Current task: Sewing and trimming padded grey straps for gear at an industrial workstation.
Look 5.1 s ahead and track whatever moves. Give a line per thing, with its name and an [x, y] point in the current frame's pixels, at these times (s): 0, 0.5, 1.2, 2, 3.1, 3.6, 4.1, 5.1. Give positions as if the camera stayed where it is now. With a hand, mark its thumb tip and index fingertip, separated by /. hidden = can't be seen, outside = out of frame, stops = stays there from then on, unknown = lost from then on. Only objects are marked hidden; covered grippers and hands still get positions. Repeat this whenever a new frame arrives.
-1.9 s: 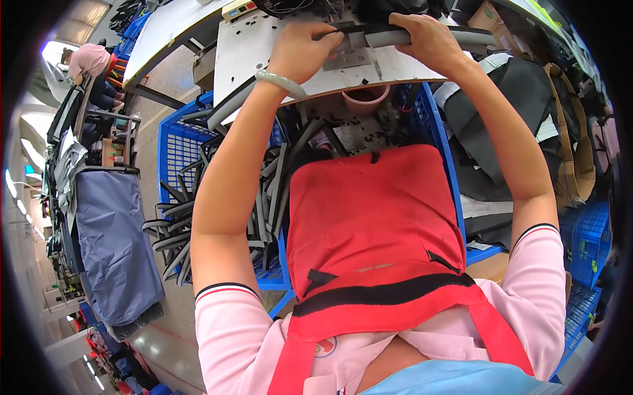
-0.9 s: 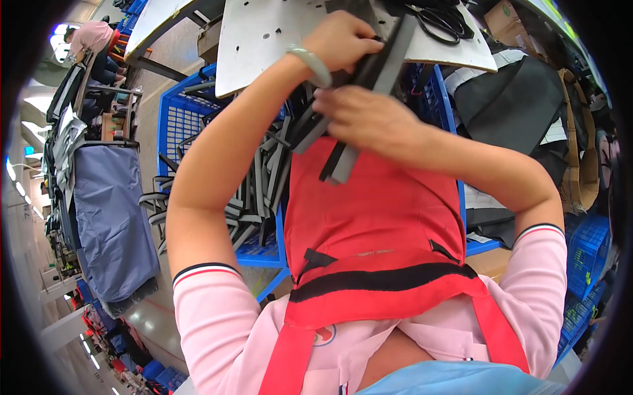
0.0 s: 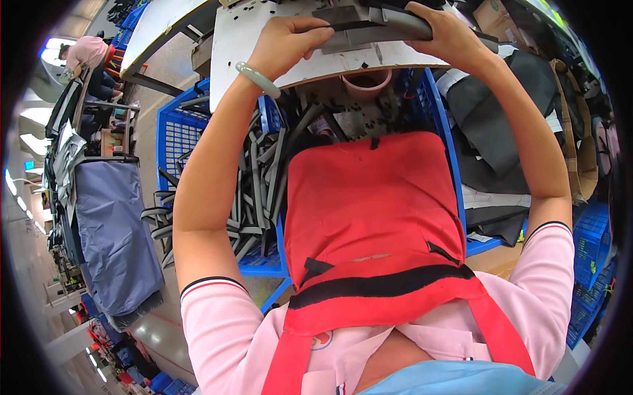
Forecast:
black-handled scissors: [426, 27] [426, 27] [426, 27] [426, 27] [426, 27] [426, 27] [426, 27] [433, 66]
bunch of padded grey straps: [405, 24] [401, 3] [402, 106] [412, 14] [508, 112] [515, 313] hidden hidden
long chain of padded grey straps: [331, 39] [335, 15] [384, 72] [335, 29] [255, 39] [259, 46] [263, 53] [312, 72]
left hand: [331, 33]/[328, 31] [324, 13]/[325, 11] [387, 53]/[383, 55] [325, 24]/[320, 21] [256, 42]/[251, 36] [256, 45]/[249, 43] [264, 49]/[258, 55] [303, 71]/[304, 72]
right hand: [411, 43]/[415, 21] [401, 22]/outside [339, 133]/[333, 124] [411, 38]/outside [474, 51]/[485, 25] [529, 298]/[527, 301] [506, 100]/[501, 89] [418, 78]/[423, 67]

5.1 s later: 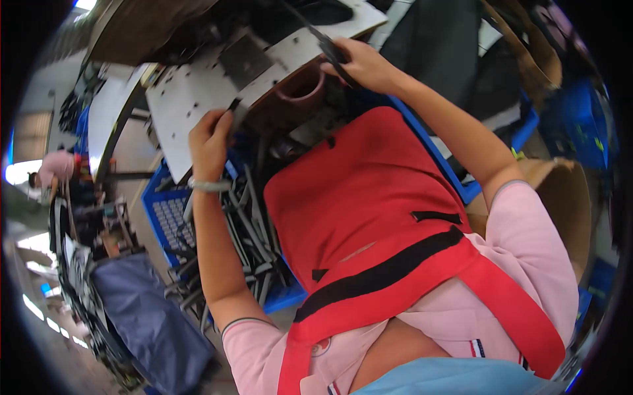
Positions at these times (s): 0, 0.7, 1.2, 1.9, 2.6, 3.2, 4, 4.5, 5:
black-handled scissors: [329, 49] [314, 100] [314, 16] [326, 18] stops
bunch of padded grey straps: hidden hidden hidden [317, 93] [287, 42] [275, 35] [259, 26] [242, 28] [299, 20]
long chain of padded grey straps: [235, 113] [256, 108] [165, 151] [261, 181] [233, 158] [208, 137] hidden hidden [194, 131]
left hand: [227, 116]/[230, 115] [250, 102]/[252, 94] [210, 54]/[208, 50] [315, 68]/[314, 62] [237, 79]/[237, 78] [235, 63]/[244, 63] [226, 53]/[226, 52] [219, 48]/[223, 50] [203, 72]/[202, 71]
right hand: [325, 67]/[327, 54] [316, 109]/[314, 110] [321, 17]/[323, 6] [273, 163]/[256, 161] [305, 38]/[292, 22] [275, 45]/[261, 30] [255, 38]/[250, 26] [255, 24]/[250, 17] [274, 47]/[270, 36]

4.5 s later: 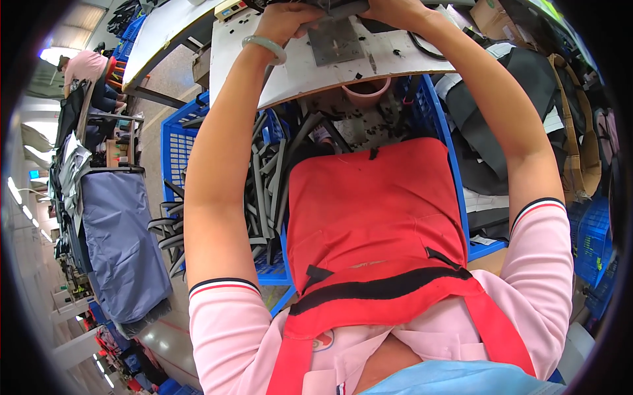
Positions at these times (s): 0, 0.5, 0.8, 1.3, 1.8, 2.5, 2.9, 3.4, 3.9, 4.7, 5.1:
black-handled scissors: [425, 47] [425, 47] [425, 47] [425, 47] [425, 47] [425, 47] [425, 47] [419, 31] [429, 67] [404, 41] [410, 31]
bunch of padded grey straps: [354, 9] [419, 34] [387, 87] [399, 37] [387, 18] [527, 108] [511, 316] hidden hidden hidden hidden
long chain of padded grey straps: hidden [255, 84] [309, 139] [328, 49] [322, 31] [292, 64] [279, 62] [294, 65] [312, 75] [314, 66] [217, 87]
left hand: [317, 14]/[319, 19] [293, 30]/[290, 28] [371, 54]/[370, 60] [330, 45]/[328, 42] [324, 26]/[323, 26] [293, 61]/[292, 63] [281, 53]/[283, 54] [294, 60]/[294, 62] [310, 65]/[315, 67] [316, 61]/[317, 55] [318, 15]/[311, 10]
right hand: [365, 10]/[362, 0] [377, 43]/[377, 30] [337, 147]/[334, 142] [389, 44]/[386, 24] [380, 30]/[382, 13] [521, 105]/[528, 82] [551, 253]/[566, 241] [433, 41]/[431, 29] [422, 84]/[420, 78] [411, 53]/[414, 38] [418, 34]/[419, 27]

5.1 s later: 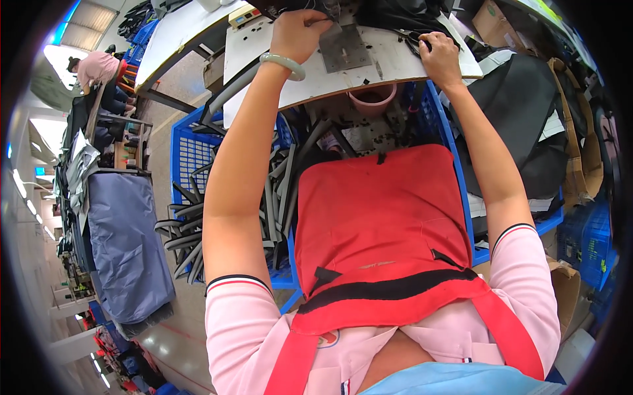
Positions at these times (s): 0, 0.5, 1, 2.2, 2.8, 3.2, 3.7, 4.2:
black-handled scissors: [413, 39] [421, 50] stops
bunch of padded grey straps: hidden [290, 110] [382, 131] [388, 28] [375, 107] [406, 101] [408, 129] [418, 88]
long chain of padded grey straps: [232, 89] [208, 134] [278, 178] hidden [300, 158] [300, 156] [304, 150] [351, 113]
left hand: [328, 24]/[322, 19] [397, 93]/[391, 83] [361, 145]/[350, 155] [329, 32]/[328, 31] [378, 63]/[376, 64] [334, 121]/[336, 134] [340, 117]/[354, 119] [354, 112]/[357, 107]
right hand: [421, 43]/[422, 36] [366, 111]/[364, 114] [410, 156]/[404, 140] [383, 31]/[379, 13] [333, 143]/[326, 138] [405, 101]/[390, 88] [397, 148]/[384, 129] [416, 92]/[413, 73]

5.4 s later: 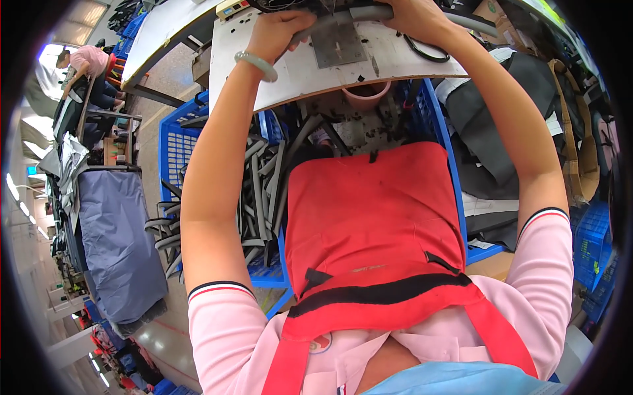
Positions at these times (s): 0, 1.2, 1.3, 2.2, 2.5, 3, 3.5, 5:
bunch of padded grey straps: [386, 13] [386, 19] [386, 19] [371, 137] [396, 109] [413, 58] [401, 23] [406, 74]
long chain of padded grey straps: [312, 28] [284, 69] [284, 69] [369, 109] [332, 152] [328, 72] [334, 29] [342, 105]
left hand: [310, 18]/[314, 18] [280, 65]/[279, 68] [279, 64]/[278, 68] [371, 100]/[366, 107] [331, 142]/[327, 152] [331, 69]/[328, 65] [328, 28]/[326, 28] [330, 109]/[331, 112]
right hand: [391, 17]/[387, 6] [380, 26]/[375, 4] [381, 25]/[376, 5] [331, 174]/[328, 168] [395, 128]/[385, 98] [417, 70]/[409, 44] [401, 36]/[397, 6] [412, 96]/[401, 64]

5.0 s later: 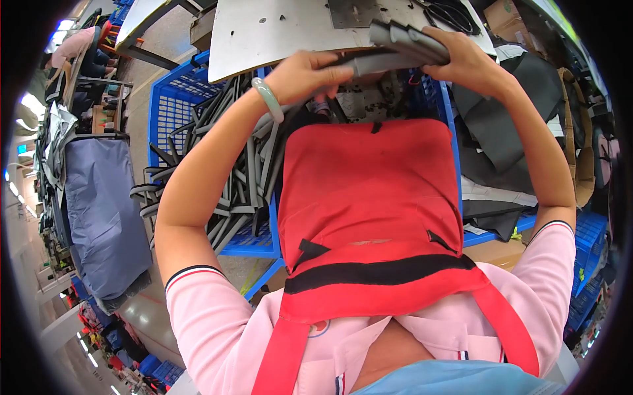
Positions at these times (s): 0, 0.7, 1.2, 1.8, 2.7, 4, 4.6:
bunch of padded grey straps: [425, 45] outside [449, 10] [436, 91] [551, 281] hidden hidden
long chain of padded grey straps: [356, 66] outside [279, 23] [362, 61] [327, 111] [388, 148] [368, 7]
left hand: [343, 67]/[342, 74] outside outside [382, 77]/[373, 77] [346, 122]/[338, 119] [373, 155]/[376, 154] [361, 3]/[354, 0]
right hand: [429, 67]/[420, 35] [430, 8]/outside [444, 25]/[452, 4] [423, 97]/[428, 78] [579, 234]/[595, 234] [415, 192]/[413, 178] [397, 13]/outside

